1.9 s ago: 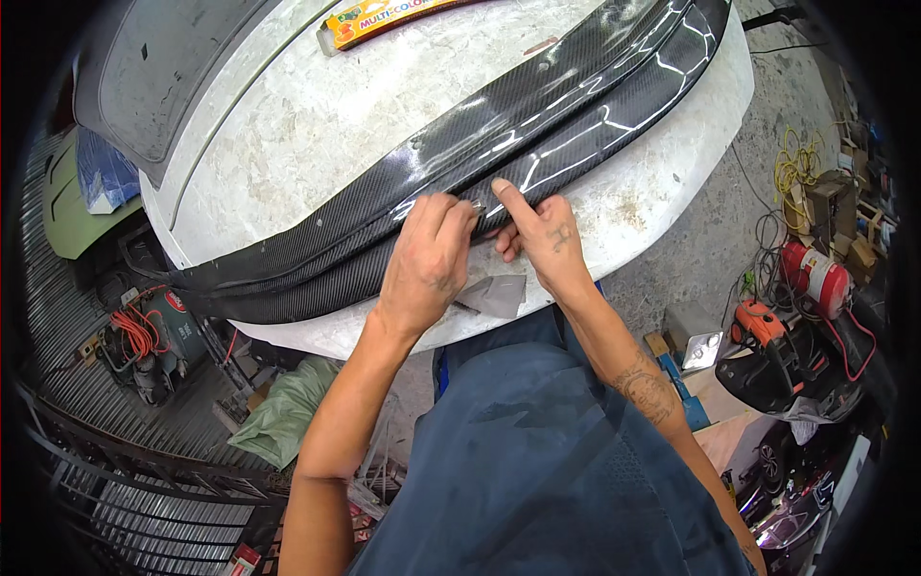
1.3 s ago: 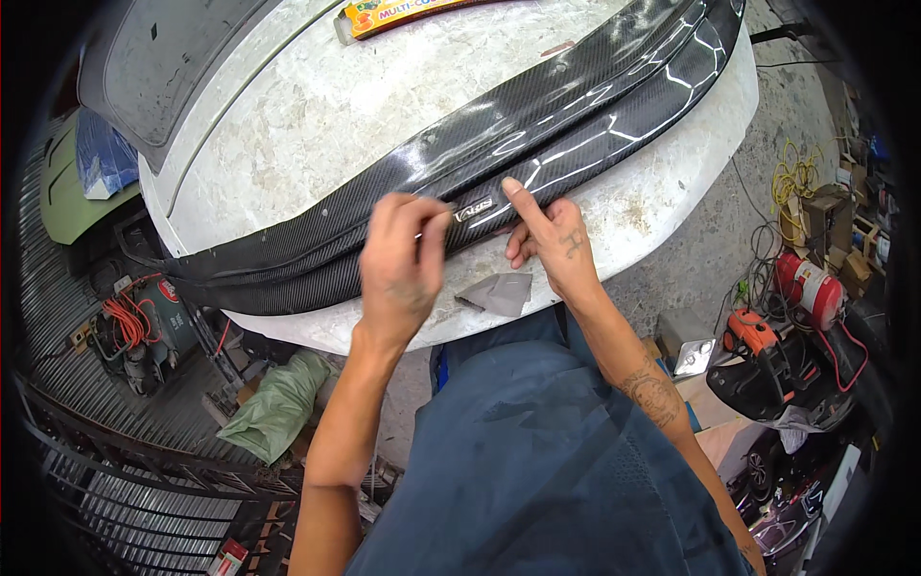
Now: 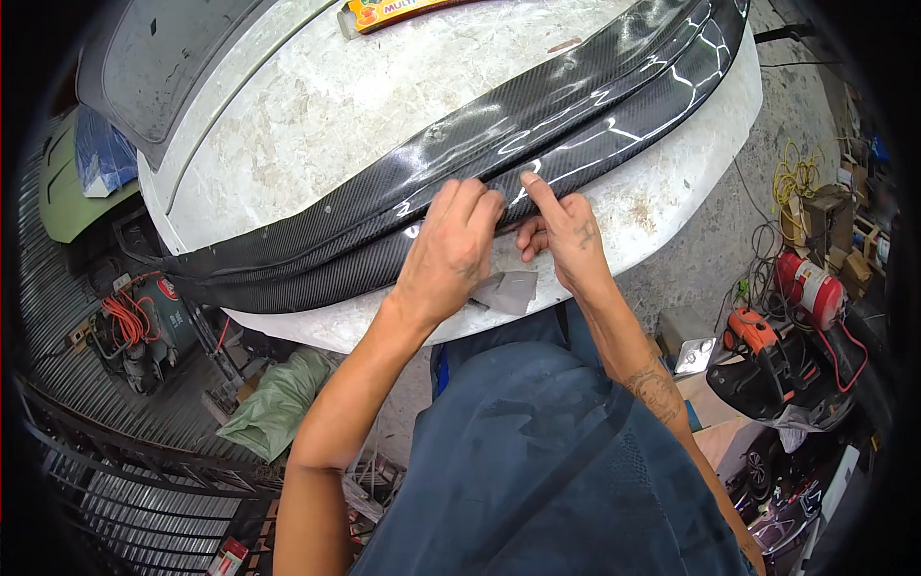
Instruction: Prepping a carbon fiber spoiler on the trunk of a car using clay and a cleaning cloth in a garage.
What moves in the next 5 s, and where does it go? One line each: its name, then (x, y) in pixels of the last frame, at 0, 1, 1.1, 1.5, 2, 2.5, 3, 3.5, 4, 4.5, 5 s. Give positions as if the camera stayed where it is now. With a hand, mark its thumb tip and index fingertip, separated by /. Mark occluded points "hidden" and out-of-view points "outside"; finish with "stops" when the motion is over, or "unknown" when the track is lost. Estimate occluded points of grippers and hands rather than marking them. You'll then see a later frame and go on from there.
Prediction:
green clay strip: hidden hidden hidden hidden (457, 236) (472, 280) (476, 298) (449, 265) (454, 243) stops
left hand: (482, 221)/(491, 209) (447, 235)/(454, 224) (426, 239)/(429, 231) (444, 233)/(444, 227) (447, 228)/(442, 226) (456, 277)/(454, 269) (466, 291)/(467, 286) (447, 253)/(441, 251) (446, 230)/(447, 237) (447, 224)/(445, 231) (444, 220)/(445, 234)
right hand: (524, 180)/(520, 220) (526, 178)/(518, 218) (528, 177)/(521, 221) (531, 174)/(523, 223) (481, 209)/(485, 233) (491, 284)/(490, 283) (489, 307)/(491, 305) (498, 275)/(493, 275) (486, 217)/(488, 242) (482, 218)/(482, 242) (480, 219)/(479, 240)

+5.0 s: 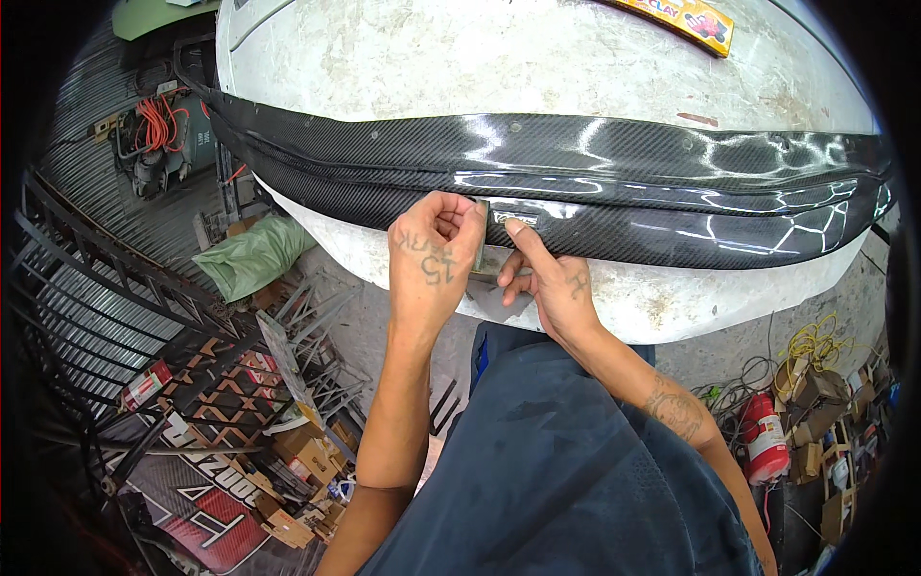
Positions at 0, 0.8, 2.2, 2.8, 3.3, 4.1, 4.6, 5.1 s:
green clay strip: (481, 232) (486, 210) (481, 217) (472, 225) (480, 224) (481, 206) (415, 274) (368, 244)
small gray cloth: (492, 300) (492, 300) (492, 300) (492, 300) (492, 300) (492, 300) (484, 290) (487, 202)
left hand: (480, 205)/(474, 216) (483, 206)/(478, 215) (478, 217)/(472, 224) (466, 208)/(460, 216) (479, 212)/(471, 217) (475, 209)/(470, 215) (403, 246)/(405, 248) (363, 247)/(363, 247)
right hand: (513, 223)/(503, 238) (509, 219)/(505, 237) (506, 219)/(495, 234) (505, 218)/(497, 230) (505, 221)/(497, 229) (505, 219)/(496, 226) (493, 300)/(493, 277) (515, 226)/(504, 204)

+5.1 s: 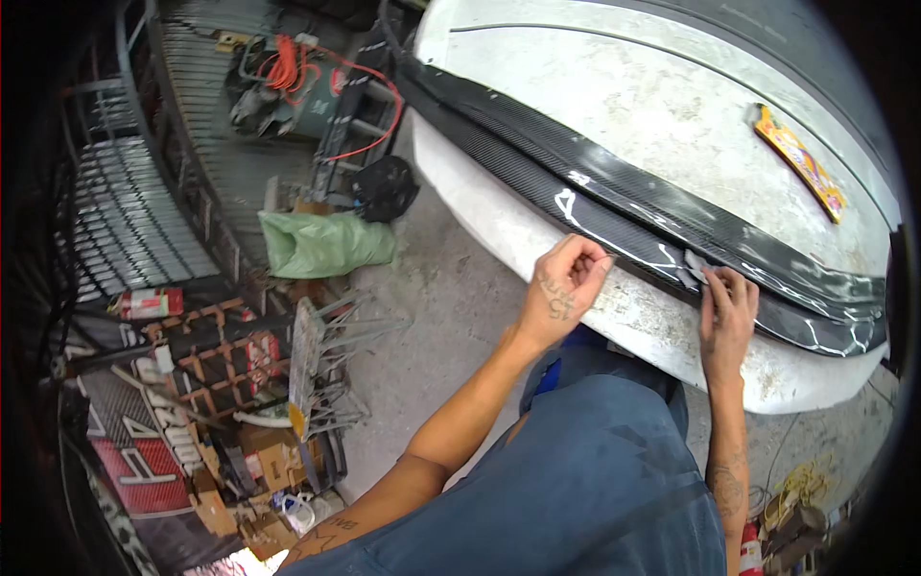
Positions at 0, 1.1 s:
green clay strip: (610, 261) (567, 291)
small gray cloth: (698, 266) (758, 290)
left hand: (606, 262)/(601, 262) (572, 274)/(566, 276)
right hand: (710, 291)/(711, 272) (748, 304)/(760, 288)

